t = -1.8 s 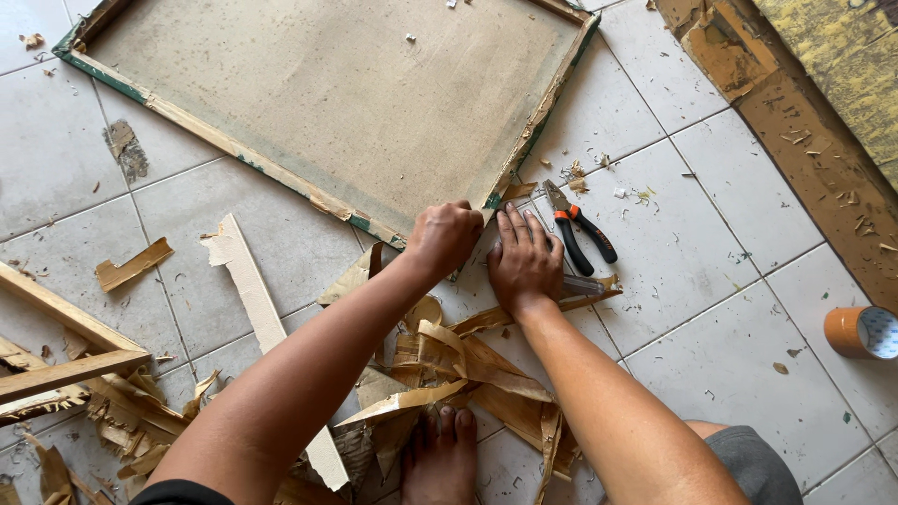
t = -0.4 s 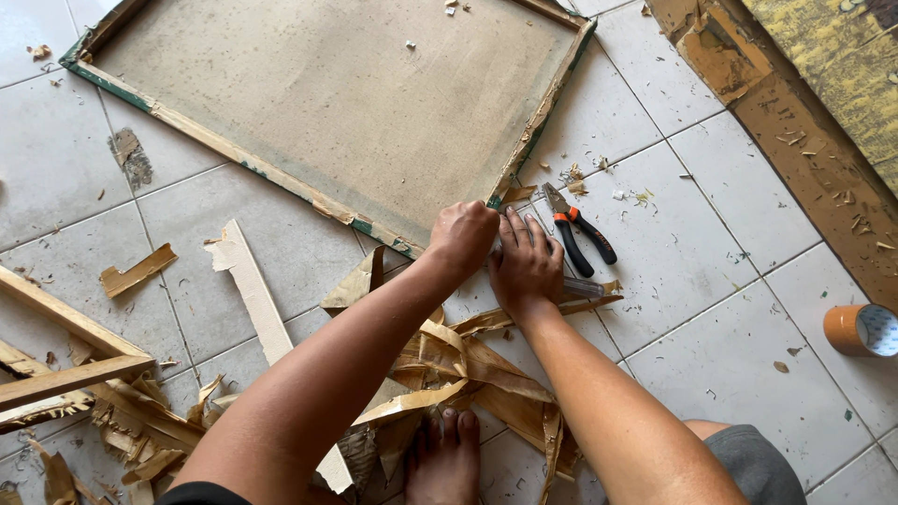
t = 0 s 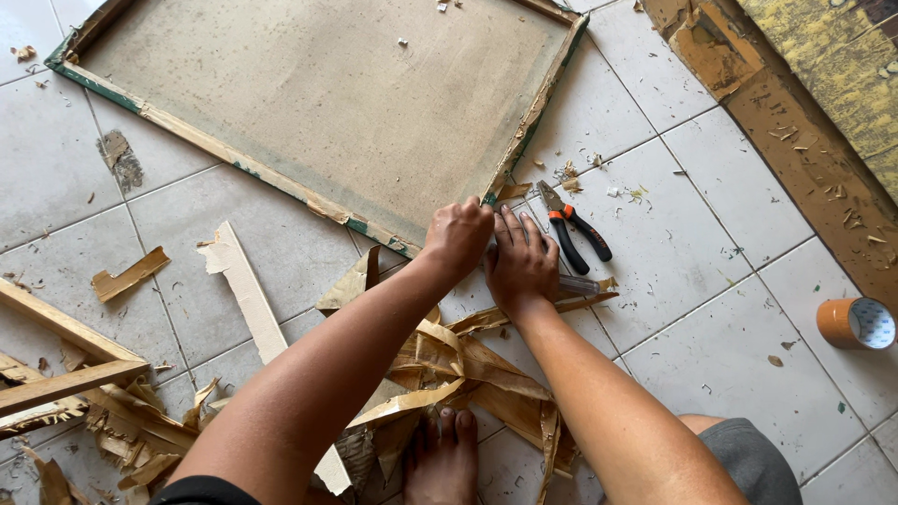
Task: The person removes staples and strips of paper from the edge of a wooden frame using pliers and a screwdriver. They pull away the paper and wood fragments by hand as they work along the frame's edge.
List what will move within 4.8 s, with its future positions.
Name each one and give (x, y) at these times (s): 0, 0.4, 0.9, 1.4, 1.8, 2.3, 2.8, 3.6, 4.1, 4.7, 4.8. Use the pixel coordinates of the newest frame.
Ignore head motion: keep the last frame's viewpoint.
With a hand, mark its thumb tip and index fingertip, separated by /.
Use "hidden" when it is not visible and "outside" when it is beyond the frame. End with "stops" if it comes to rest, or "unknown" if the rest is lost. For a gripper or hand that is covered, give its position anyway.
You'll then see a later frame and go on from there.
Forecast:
left hand: (473, 228)/(477, 224) (466, 226)/(474, 231) (473, 228)/(477, 224) (482, 229)/(478, 229) (482, 231)/(474, 227) (486, 220)/(478, 219) (486, 221)/(477, 223) (478, 250)/(451, 240) (478, 249)/(451, 239) (479, 259)/(455, 238) (479, 260)/(455, 238)
right hand: (494, 249)/(494, 216) (494, 249)/(493, 216) (494, 251)/(494, 216) (496, 251)/(494, 216) (494, 247)/(495, 216) (500, 259)/(497, 219) (497, 254)/(497, 217) (475, 205)/(481, 206) (473, 229)/(474, 223) (486, 231)/(480, 221) (484, 226)/(485, 224)

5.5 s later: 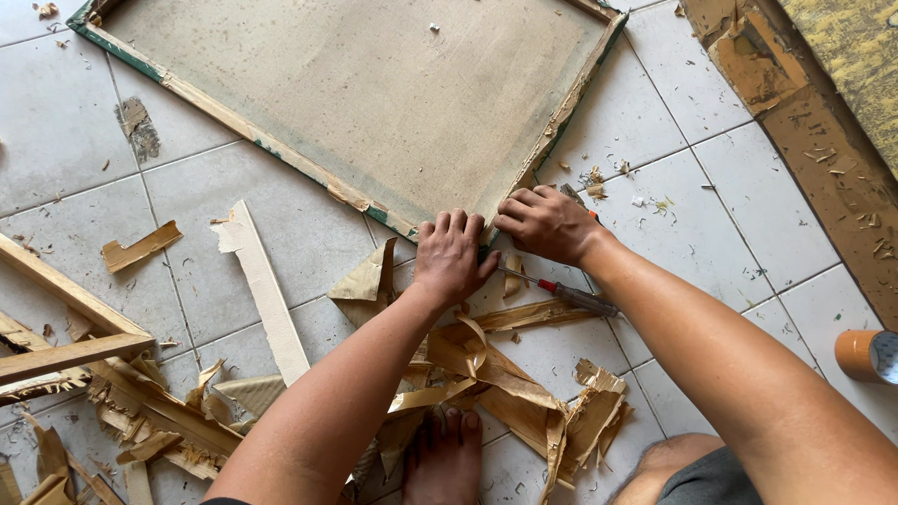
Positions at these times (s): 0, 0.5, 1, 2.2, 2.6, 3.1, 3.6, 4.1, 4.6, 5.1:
screwdriver with red collar and dark handle: (560, 290) (560, 290) (560, 290) (560, 290) (564, 279) (555, 252) (544, 255) (527, 248) (520, 260) (516, 255)
left hand: (499, 259)/(477, 231) (500, 258)/(477, 230) (500, 259)/(478, 230) (491, 257)/(477, 232) (508, 247)/(490, 223) (509, 240)/(494, 215) (508, 240)/(491, 219) (506, 250)/(492, 227) stops
right hand: (506, 226)/(506, 224) (504, 225)/(504, 221) (513, 224)/(509, 214) (510, 218)/(512, 211) (567, 286)/(567, 273) (557, 249)/(556, 223) (545, 256)/(534, 234) (530, 229)/(505, 249) (517, 246)/(523, 231) (514, 249)/(517, 235)

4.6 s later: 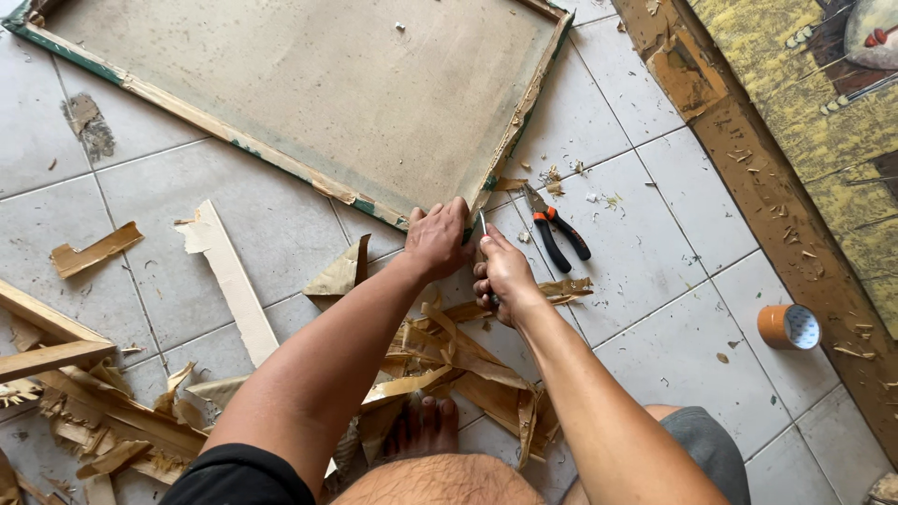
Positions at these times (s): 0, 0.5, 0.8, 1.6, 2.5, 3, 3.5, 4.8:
pliers with black and orange handles: (550, 222) (550, 222) (550, 222) (524, 217) (522, 228) (551, 232) stops
screwdriver with red collar and dark handle: (490, 252) (485, 249) (508, 253) (515, 272) (515, 272) (515, 272) (515, 272) (510, 240)
left hand: (474, 243)/(463, 223) (474, 244)/(462, 222) (474, 245)/(461, 222) (476, 245)/(463, 222) (476, 244)/(462, 221) (477, 243)/(463, 215) (473, 239)/(457, 198) (468, 227)/(466, 208)
right hand: (487, 240)/(491, 227) (484, 244)/(485, 230) (509, 240)/(497, 253) (524, 231)/(535, 237) (528, 209)/(533, 242) (538, 224)/(547, 219) (485, 202)/(478, 206) (511, 261)/(496, 233)

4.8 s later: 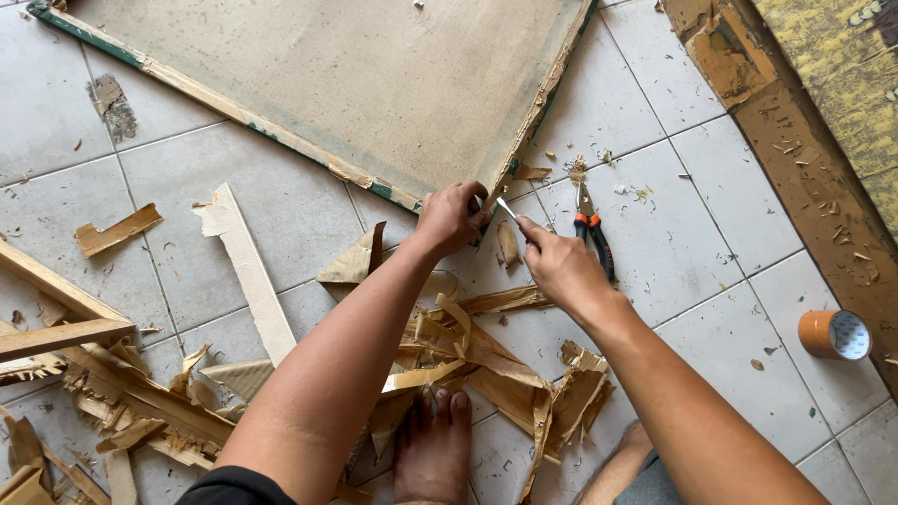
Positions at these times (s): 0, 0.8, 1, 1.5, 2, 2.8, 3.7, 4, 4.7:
pliers with black and orange handles: (589, 229) (589, 229) (589, 229) (589, 229) (589, 229) (589, 229) (589, 229) (584, 223) (544, 191)
screwdriver with red collar and dark handle: (530, 233) (516, 236) (514, 239) (508, 241) (509, 243) (494, 246) (520, 251) (538, 267) (538, 267)
left hand: (487, 219)/(485, 198) (486, 216)/(483, 197) (485, 220)/(483, 199) (485, 220)/(485, 199) (487, 223)/(484, 204) (491, 238)/(480, 205) (489, 245)/(479, 204) (479, 244)/(480, 193) (490, 240)/(491, 186)
right hand: (531, 255)/(516, 225) (520, 264)/(509, 234) (517, 266)/(507, 233) (505, 265)/(503, 234) (501, 244)/(502, 225) (487, 243)/(495, 229) (514, 244)/(512, 251) (571, 261)/(594, 246) (548, 212)/(561, 207)

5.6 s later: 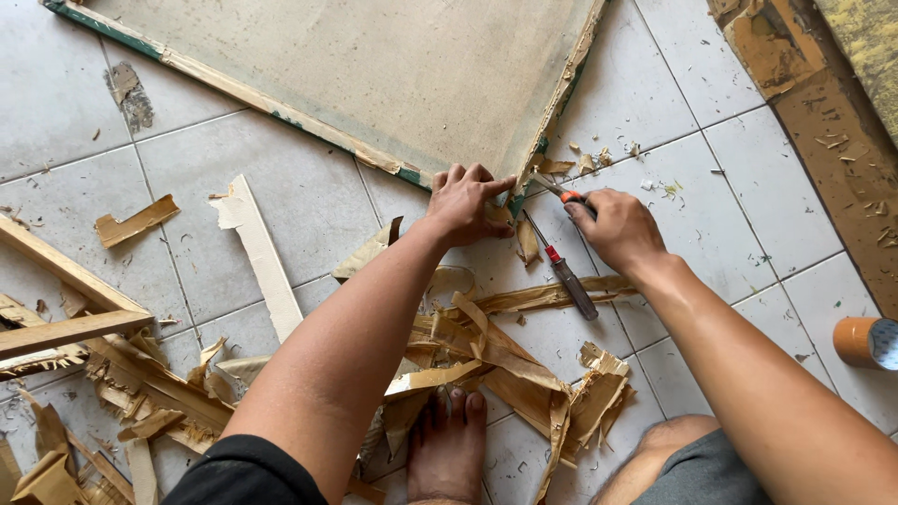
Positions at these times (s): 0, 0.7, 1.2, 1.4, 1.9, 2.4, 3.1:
pliers with black and orange handles: (572, 199) (566, 198) (572, 198) (574, 194) (572, 189) (568, 197) (564, 224)
right hand: (571, 204)/(582, 212) (561, 206)/(584, 213) (567, 212)/(584, 202) (573, 209)/(590, 201) (572, 203)/(590, 194) (567, 207)/(587, 209) (558, 198)/(567, 234)

